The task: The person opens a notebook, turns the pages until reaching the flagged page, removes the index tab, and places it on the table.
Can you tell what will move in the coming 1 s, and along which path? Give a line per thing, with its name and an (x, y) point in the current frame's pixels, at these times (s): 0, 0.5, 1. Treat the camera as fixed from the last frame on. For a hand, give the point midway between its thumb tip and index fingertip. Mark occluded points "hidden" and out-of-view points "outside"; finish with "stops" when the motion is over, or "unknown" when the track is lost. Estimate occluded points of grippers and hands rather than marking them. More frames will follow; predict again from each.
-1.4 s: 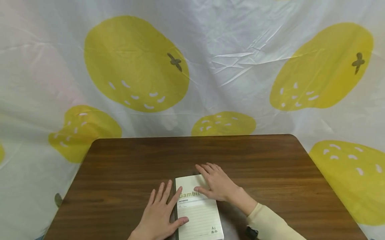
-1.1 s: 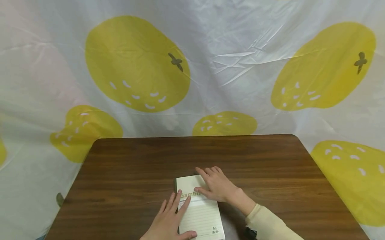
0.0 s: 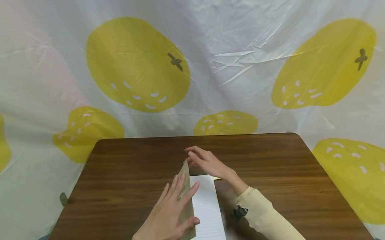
cream-covered lined notebook: (197, 209) (192, 209) (180, 208)
left hand: (200, 195) (185, 193) (164, 198)
right hand: (189, 152) (180, 159) (177, 185)

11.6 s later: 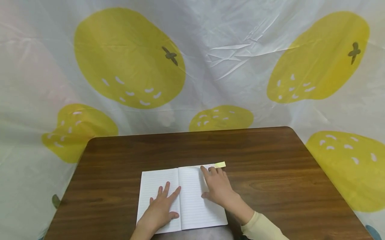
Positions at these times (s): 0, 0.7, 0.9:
right hand: (203, 178) (215, 178) unknown

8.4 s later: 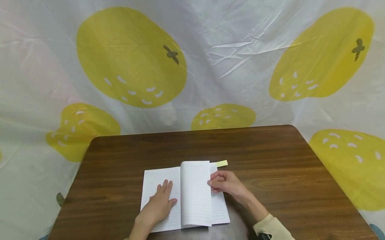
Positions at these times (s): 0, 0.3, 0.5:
left hand: (178, 186) (178, 177) (178, 176)
right hand: (210, 179) (200, 178) (193, 180)

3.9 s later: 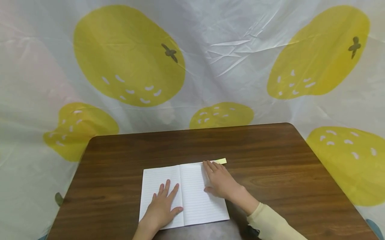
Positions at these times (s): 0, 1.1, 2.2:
left hand: (184, 192) (183, 191) (182, 179)
right hand: (206, 172) (215, 168) (193, 181)

